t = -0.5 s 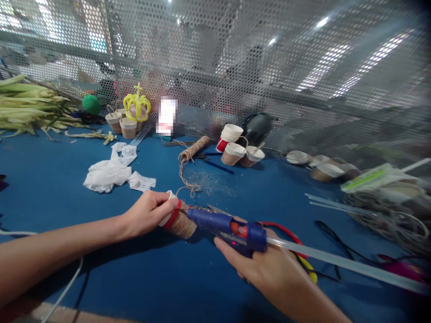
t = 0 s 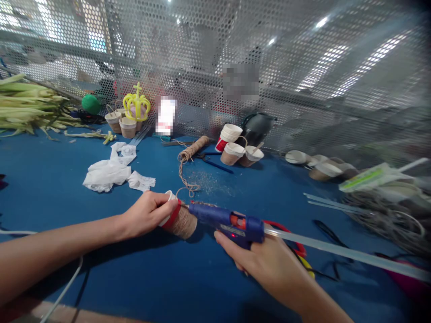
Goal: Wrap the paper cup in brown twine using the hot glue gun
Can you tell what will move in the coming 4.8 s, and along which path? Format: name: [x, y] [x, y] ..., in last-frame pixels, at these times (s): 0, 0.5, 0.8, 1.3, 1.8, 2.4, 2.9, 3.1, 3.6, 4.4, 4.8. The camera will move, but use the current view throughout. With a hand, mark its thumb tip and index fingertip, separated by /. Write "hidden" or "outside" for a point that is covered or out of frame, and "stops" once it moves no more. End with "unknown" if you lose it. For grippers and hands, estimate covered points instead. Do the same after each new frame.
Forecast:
twine-wrapped red and white paper cup: [178, 219] [176, 219] [179, 220] [178, 219] [177, 214] [175, 215] [179, 218] [179, 217] [176, 207] [182, 219] [183, 222]
blue hot glue gun: [232, 223] [232, 232] [233, 227] [232, 230] [226, 240] [228, 234] [230, 221] [229, 216] [243, 171] [233, 183] [233, 183]
left hand: [179, 201]/[177, 218] [179, 200]/[179, 216] [178, 200]/[176, 218] [179, 200]/[180, 216] [178, 197]/[180, 212] [179, 198]/[181, 213] [178, 201]/[170, 219] [178, 201]/[171, 219] [174, 188]/[173, 206] [179, 214]/[169, 231] [182, 224]/[168, 239]
right hand: [219, 228]/[217, 240] [225, 240]/[214, 245] [219, 228]/[212, 232] [220, 231]/[215, 237] [218, 241]/[219, 253] [216, 239]/[217, 244] [216, 231]/[232, 252] [214, 226]/[226, 241] [237, 170]/[239, 181] [187, 183]/[174, 198] [182, 201]/[183, 200]

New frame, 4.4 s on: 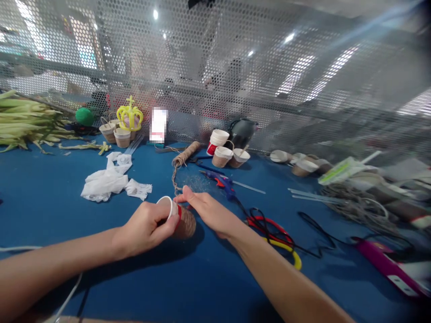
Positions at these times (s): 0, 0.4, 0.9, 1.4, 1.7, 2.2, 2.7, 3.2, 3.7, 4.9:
twine-wrapped red and white paper cup: [180, 220] [181, 223] [180, 230] [184, 233] [185, 233] [185, 231] [183, 235] [184, 228] [182, 225] [181, 236]
loose strand of brown twine: [177, 190] [181, 192] [191, 202] [189, 205] [188, 207] [185, 204] [185, 205] [186, 201] [186, 198] [180, 201]
left hand: [176, 215]/[168, 233] [180, 224]/[168, 240] [181, 203]/[174, 223] [181, 210]/[174, 230] [179, 213]/[170, 234] [177, 217]/[167, 236] [179, 210]/[172, 231] [182, 212]/[180, 228] [179, 223]/[182, 222] [183, 217]/[171, 231]
right hand: [182, 186]/[170, 201] [178, 202]/[179, 202] [192, 192]/[194, 195] [188, 195]/[190, 199] [187, 198]/[189, 202] [184, 202]/[187, 207] [184, 204]/[187, 213] [186, 200]/[189, 210] [186, 204]/[186, 210] [181, 208]/[180, 209]

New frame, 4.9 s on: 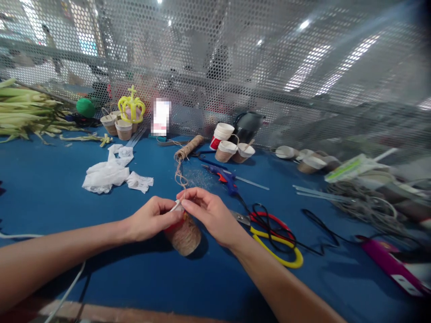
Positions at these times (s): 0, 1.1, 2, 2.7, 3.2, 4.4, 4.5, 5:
twine-wrapped red and white paper cup: [182, 230] [184, 268] [179, 217] [176, 207] stops
blue hot glue gun: [226, 178] hidden [225, 176] [239, 184] [226, 214] [222, 227] [222, 226] [225, 220]
spool of brown twine: [189, 147] [197, 138] [193, 144] stops
loose strand of brown twine: [182, 195] [183, 186] [178, 184] stops
left hand: [184, 211]/[172, 224] [193, 293]/[170, 295] [180, 203]/[177, 217] [174, 196]/[172, 210] [175, 195]/[174, 211] [177, 197]/[178, 210] stops
right hand: [183, 201]/[182, 202] [170, 142]/[169, 144] [224, 182]/[226, 181] [226, 201]/[222, 203] [212, 223]/[215, 227] [212, 229]/[212, 231] [213, 229]/[213, 233] [215, 225]/[216, 229]

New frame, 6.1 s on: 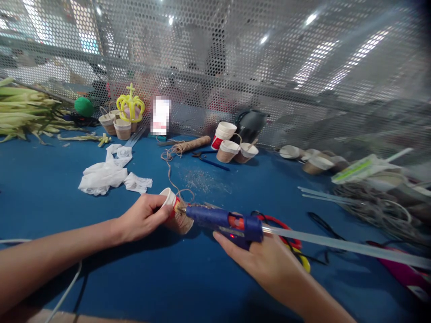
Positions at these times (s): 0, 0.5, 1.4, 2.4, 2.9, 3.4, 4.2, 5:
blue hot glue gun: [231, 224] [230, 216] [229, 226] [231, 220] [229, 215] [230, 225] [223, 237] [238, 221]
left hand: [173, 206]/[177, 222] [174, 206]/[179, 225] [173, 204]/[178, 218] [173, 207]/[177, 225] [172, 211]/[175, 226] [173, 205]/[177, 222] [174, 202]/[181, 213] [173, 203]/[176, 215]
right hand: [223, 236]/[213, 232] [216, 220]/[217, 231] [216, 231]/[210, 229] [218, 224]/[211, 220] [215, 222]/[212, 222] [216, 229]/[209, 222] [216, 237]/[210, 246] [218, 230]/[222, 236]

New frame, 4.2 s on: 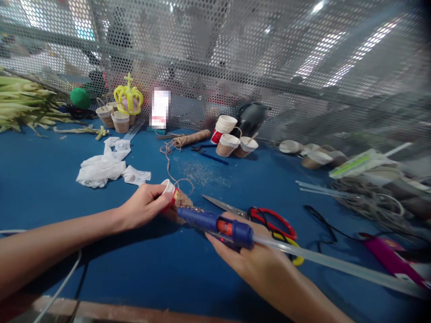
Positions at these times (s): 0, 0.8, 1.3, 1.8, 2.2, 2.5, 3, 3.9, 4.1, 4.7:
twine-wrapped red and white paper cup: [175, 203] [176, 204] [175, 205] [175, 208] [177, 208] [177, 212] [179, 221] [181, 223] stops
blue hot glue gun: [221, 227] [237, 212] [241, 165] [226, 166] [226, 169] stops
loose strand of brown twine: [176, 180] [176, 180] [176, 180] [176, 180] [180, 185] [182, 186] [196, 192] [191, 193] [189, 192] [186, 190]
left hand: [173, 194]/[180, 205] [172, 195]/[175, 207] [169, 191]/[171, 205] [171, 194]/[173, 209] [173, 200]/[172, 217] [173, 210]/[168, 224] [180, 195]/[176, 214] [175, 203]/[175, 222] [175, 205]/[172, 226] [173, 209]/[164, 231]
right hand: [214, 227]/[208, 236] [217, 221]/[220, 227] [228, 168]/[233, 175] [220, 163]/[222, 165] [185, 181]/[181, 196] [182, 182]/[184, 187] [200, 183]/[201, 189] [192, 187]/[193, 193] [189, 189]/[191, 195] [186, 193]/[188, 199]

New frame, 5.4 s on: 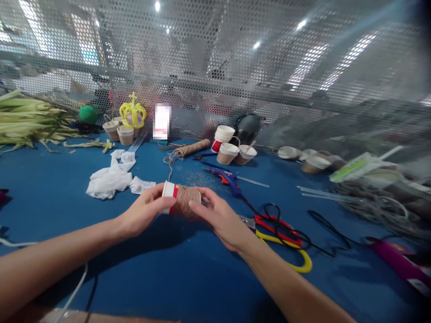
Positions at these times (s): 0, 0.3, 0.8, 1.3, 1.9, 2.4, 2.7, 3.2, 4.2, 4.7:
twine-wrapped red and white paper cup: [181, 200] [182, 199] [182, 196] [177, 210] [181, 220] [184, 229] [183, 235] [177, 212] stops
blue hot glue gun: [228, 178] [228, 178] [228, 178] [228, 178] [228, 178] [228, 178] [228, 178] [230, 181] [238, 189] [234, 213]
loose strand of brown twine: [170, 173] [170, 173] [170, 173] [170, 173] [170, 173] [183, 194] [178, 193] [167, 181] stops
left hand: [177, 198]/[183, 194] [180, 205]/[183, 196] [180, 210]/[186, 199] [180, 203]/[180, 203] [183, 209]/[176, 218] [182, 223]/[181, 227] [183, 219]/[184, 230] [177, 197]/[175, 214] [177, 196]/[175, 215] [174, 194]/[173, 208]
right hand: [190, 202]/[188, 193] [190, 202]/[190, 190] [190, 208]/[192, 187] [191, 224]/[187, 206] [191, 203]/[178, 194] [191, 207]/[184, 209] [179, 187]/[175, 189] [209, 171]/[208, 174] [224, 197]/[222, 201] [216, 224]/[222, 230]

